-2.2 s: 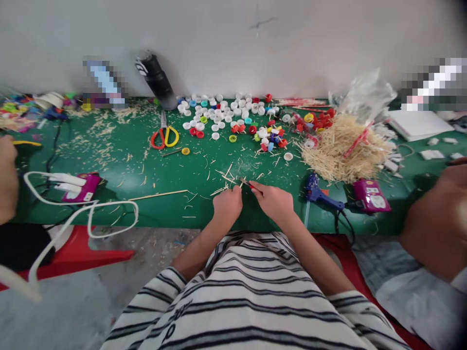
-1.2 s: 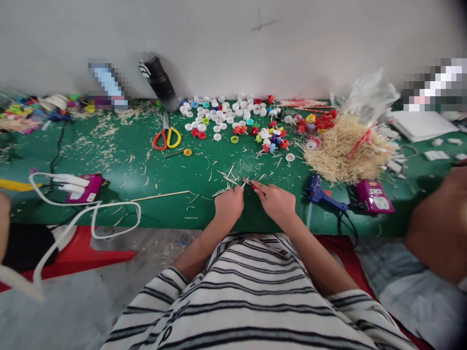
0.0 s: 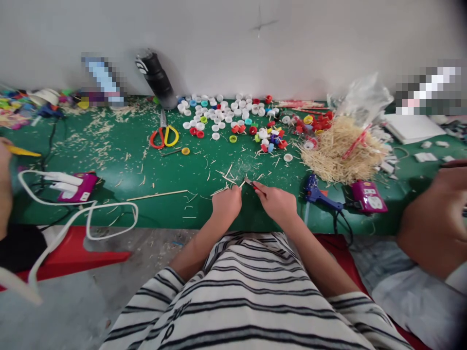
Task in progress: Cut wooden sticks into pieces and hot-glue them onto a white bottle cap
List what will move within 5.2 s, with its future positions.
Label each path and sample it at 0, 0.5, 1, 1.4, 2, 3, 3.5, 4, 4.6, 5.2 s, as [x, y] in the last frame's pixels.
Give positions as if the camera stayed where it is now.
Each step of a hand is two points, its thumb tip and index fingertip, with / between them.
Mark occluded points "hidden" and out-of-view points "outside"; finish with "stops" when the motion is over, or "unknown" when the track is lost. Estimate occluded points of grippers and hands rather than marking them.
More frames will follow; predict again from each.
red craft knife: [257, 189] [258, 186] [256, 196] [254, 195] [253, 198] [255, 197] [256, 195] [256, 194] [258, 194] [260, 199]
short wooden stick: [241, 186] [249, 200] [239, 192] stops
left hand: [239, 188]/[234, 194] [245, 207]/[239, 215] [238, 195]/[233, 203] stops
right hand: [257, 190]/[257, 182] [258, 188]/[256, 182] [257, 197]/[252, 193] [255, 197]/[252, 191] [255, 200]/[252, 190] [256, 197]/[254, 188] [257, 197]/[255, 189] [257, 195]/[256, 187] [260, 195]/[256, 188] [260, 201]/[255, 194]

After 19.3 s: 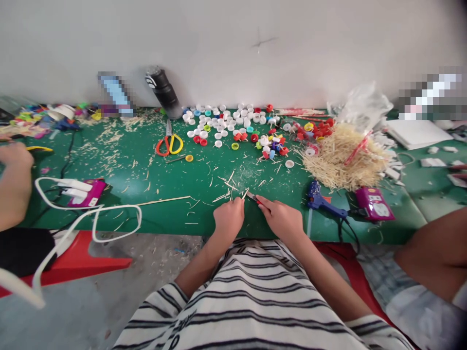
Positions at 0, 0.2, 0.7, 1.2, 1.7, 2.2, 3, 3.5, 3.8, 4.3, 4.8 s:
red craft knife: [258, 202] [256, 199] [258, 201] [258, 198] [259, 203] [261, 192] [259, 198] [262, 195] [260, 179] [260, 170] [257, 175]
short wooden stick: [244, 198] [243, 198] [243, 197] [242, 197] [242, 198] [245, 188] [247, 191] [246, 187] [242, 172] [233, 165] [235, 168]
left hand: [241, 201]/[237, 207] [241, 201]/[237, 207] [241, 201]/[237, 208] [241, 201]/[237, 208] [241, 201]/[238, 207] [244, 191]/[240, 196] [243, 192]/[241, 196] [241, 189]/[243, 188] [245, 172]/[247, 173] [230, 158]/[235, 162] [229, 157]/[234, 160]
right hand: [260, 204]/[259, 195] [257, 201]/[257, 193] [260, 204]/[258, 195] [260, 201]/[257, 193] [261, 204]/[257, 198] [261, 194]/[257, 189] [259, 199]/[257, 193] [260, 195]/[254, 188] [260, 183]/[254, 172] [262, 174]/[256, 166] [261, 178]/[252, 168]

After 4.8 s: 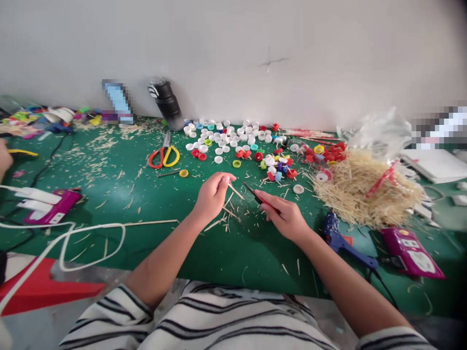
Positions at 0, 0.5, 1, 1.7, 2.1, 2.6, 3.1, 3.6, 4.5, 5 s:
red craft knife: [260, 200] [255, 208] [252, 209] [253, 208] [255, 208] [252, 207] [252, 208] [248, 206] [248, 207] [251, 210]
short wooden stick: [234, 191] [230, 194] [234, 196] [236, 199] [236, 199] [235, 200] [235, 200] [233, 201] [235, 201] [233, 194]
left hand: [228, 177]/[235, 181] [230, 180]/[233, 188] [234, 183]/[230, 194] [238, 183]/[232, 195] [238, 183]/[231, 195] [242, 183]/[236, 195] [236, 179]/[230, 192] [236, 178]/[230, 191] [237, 178]/[228, 192] [229, 177]/[224, 190]
right hand: [265, 206]/[255, 191] [260, 213]/[246, 201] [257, 212]/[243, 202] [257, 212]/[244, 200] [259, 214]/[246, 200] [254, 210]/[241, 198] [256, 213]/[243, 200] [253, 211]/[240, 198] [252, 211]/[240, 197] [255, 215]/[242, 202]

